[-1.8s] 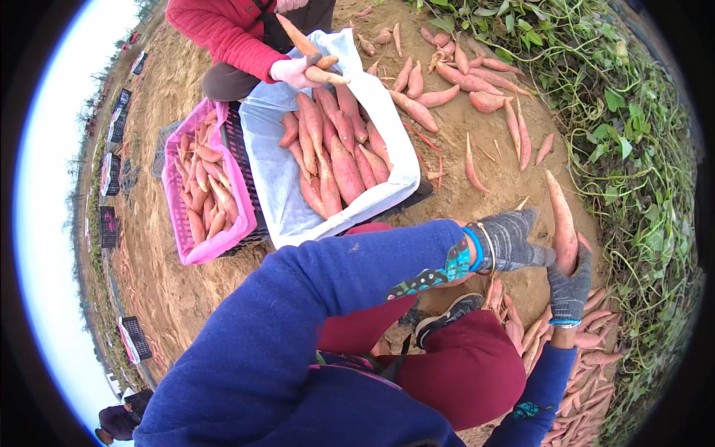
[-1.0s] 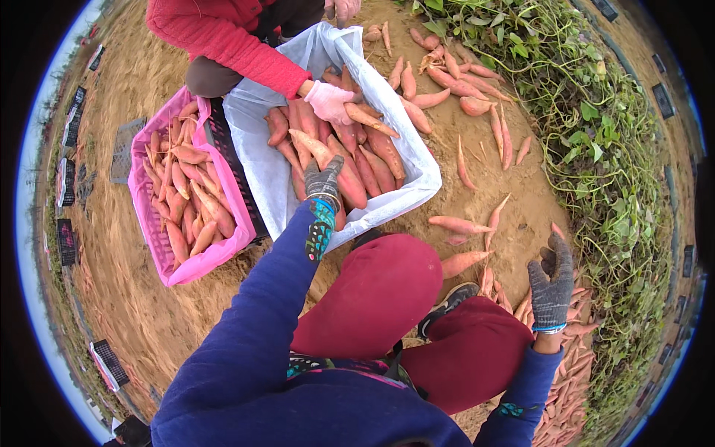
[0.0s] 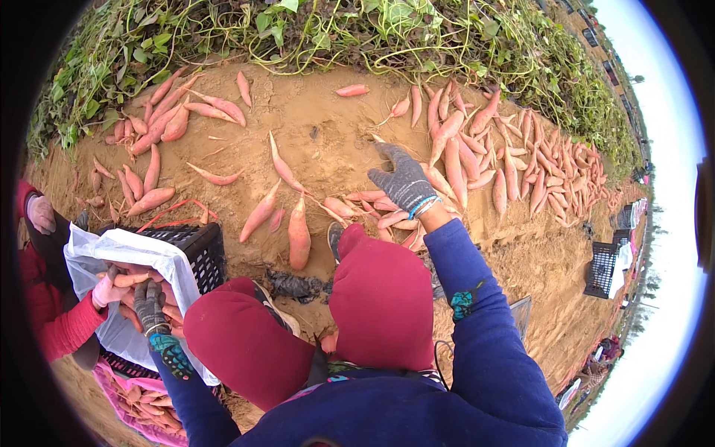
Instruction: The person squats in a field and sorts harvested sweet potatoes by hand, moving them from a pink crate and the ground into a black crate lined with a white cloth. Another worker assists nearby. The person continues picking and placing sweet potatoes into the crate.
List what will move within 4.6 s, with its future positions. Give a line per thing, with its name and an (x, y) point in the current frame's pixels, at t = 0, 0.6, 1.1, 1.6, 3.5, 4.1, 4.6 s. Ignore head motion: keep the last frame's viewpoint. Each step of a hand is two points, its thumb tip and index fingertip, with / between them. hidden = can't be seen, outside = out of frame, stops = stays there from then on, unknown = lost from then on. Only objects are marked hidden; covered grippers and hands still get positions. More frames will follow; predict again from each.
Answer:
large thick sweet potato: (447, 132) (436, 127) (261, 134) (210, 185) (104, 312) (145, 313) (165, 303)
long pointed sweet potato: hidden hidden hidden hidden (299, 111) (243, 143) (243, 143)
left hand: (153, 284)/(150, 279) (275, 153)/(274, 146) (251, 125)/(265, 136) (198, 176)/(207, 162) (157, 371)/(110, 338) (119, 308)/(120, 297) (162, 319)/(143, 324)
right hand: (376, 174)/(384, 153) (415, 144)/(417, 148) (431, 133)/(441, 120) (399, 118)/(399, 104) (253, 129)/(251, 143) (213, 191)/(204, 156) (223, 202)/(212, 168)

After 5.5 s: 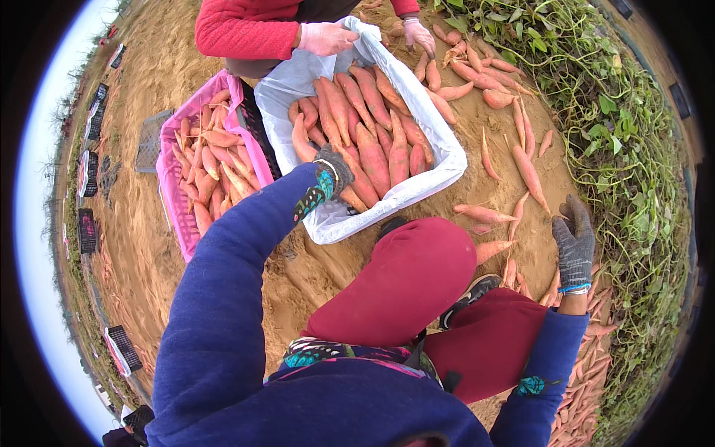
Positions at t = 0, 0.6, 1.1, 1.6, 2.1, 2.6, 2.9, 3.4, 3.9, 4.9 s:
slender orange sweet potato: (304, 143) (309, 155) (301, 119) (296, 112) (493, 185) (483, 198) stops
left hand: (334, 188)/(344, 181) (340, 196)/(347, 186) (317, 138)/(302, 129) (306, 123)/(308, 120) (382, 167)/(394, 142) (314, 132)/(304, 117) (317, 118)/(303, 112) (320, 122)/(301, 111) (319, 117)/(311, 118) (353, 162)/(357, 149)
right hand: (558, 221)/(570, 199) (550, 220)/(560, 197) (545, 223)/(554, 201) (538, 216)/(546, 195) (535, 220)/(543, 199) (539, 227)/(546, 205) (539, 227)/(545, 205) (537, 229)/(542, 207) (531, 226)/(535, 204) (588, 281)/(597, 267)

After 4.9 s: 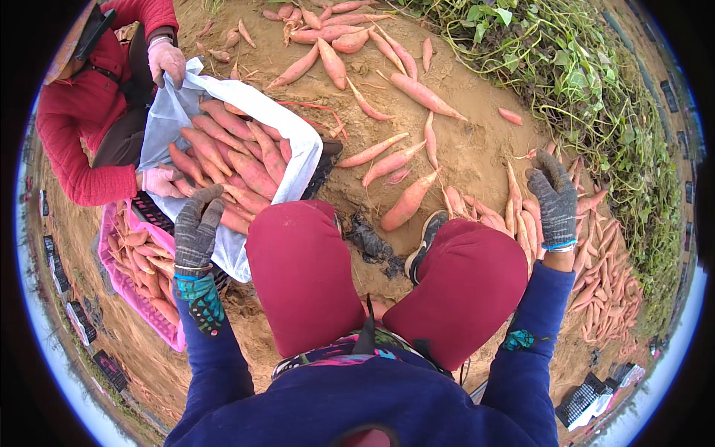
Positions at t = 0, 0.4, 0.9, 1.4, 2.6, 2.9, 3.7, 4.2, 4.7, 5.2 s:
medium pink sweet potato: (391, 163) (391, 163) (411, 127) (186, 156) hidden hidden hidden hidden hidden hidden
plump pale-tipped sweet potato: (489, 218) (489, 218) hidden hidden (484, 216) (463, 208) (409, 128) (431, 140) (394, 114) (208, 175)
long curved sweet potato: hidden hidden hidden hidden hidden hidden (518, 185) (480, 160) (445, 120) (225, 168)
left hand: (217, 204)/(217, 189) (403, 129)/(400, 123) (424, 114)/(411, 92) (199, 175)/(196, 154) (439, 181)/(447, 154) (473, 181)/(475, 168) (431, 117)/(426, 113) (439, 112)/(456, 106) (341, 78)/(399, 67) (170, 185)/(191, 163)
right hand: (536, 179)/(539, 158) (479, 238)/(479, 232) (511, 220)/(511, 211) (522, 235)/(524, 227) (503, 239)/(509, 230) (506, 219)/(509, 191) (515, 186)/(523, 176) (499, 208)/(515, 185) (548, 251)/(575, 215) (523, 269)/(549, 225)

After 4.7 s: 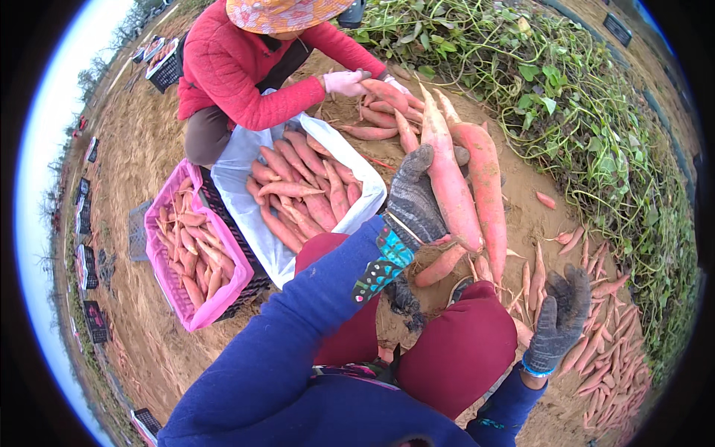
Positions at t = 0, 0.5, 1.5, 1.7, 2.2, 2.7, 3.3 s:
plump pale-tipped sweet potato: (449, 179) (274, 193) (299, 191) (310, 188) (307, 196) hidden hidden
long curved sweet potato: (486, 190) (299, 190) (344, 181) (344, 181) (344, 181) hidden hidden
left hand: (418, 142)/(458, 142) (250, 184)/(273, 175) (290, 186)/(287, 190) (285, 176)/(283, 186) (290, 184)/(278, 176) (303, 192)/(301, 182) (446, 179)/(446, 161)
right hand: (552, 296)/(578, 269) (530, 311)/(555, 275) (517, 302)/(541, 272) (511, 300)/(531, 271) (515, 308)/(535, 277) (527, 349)/(538, 349) (525, 319)/(530, 313)

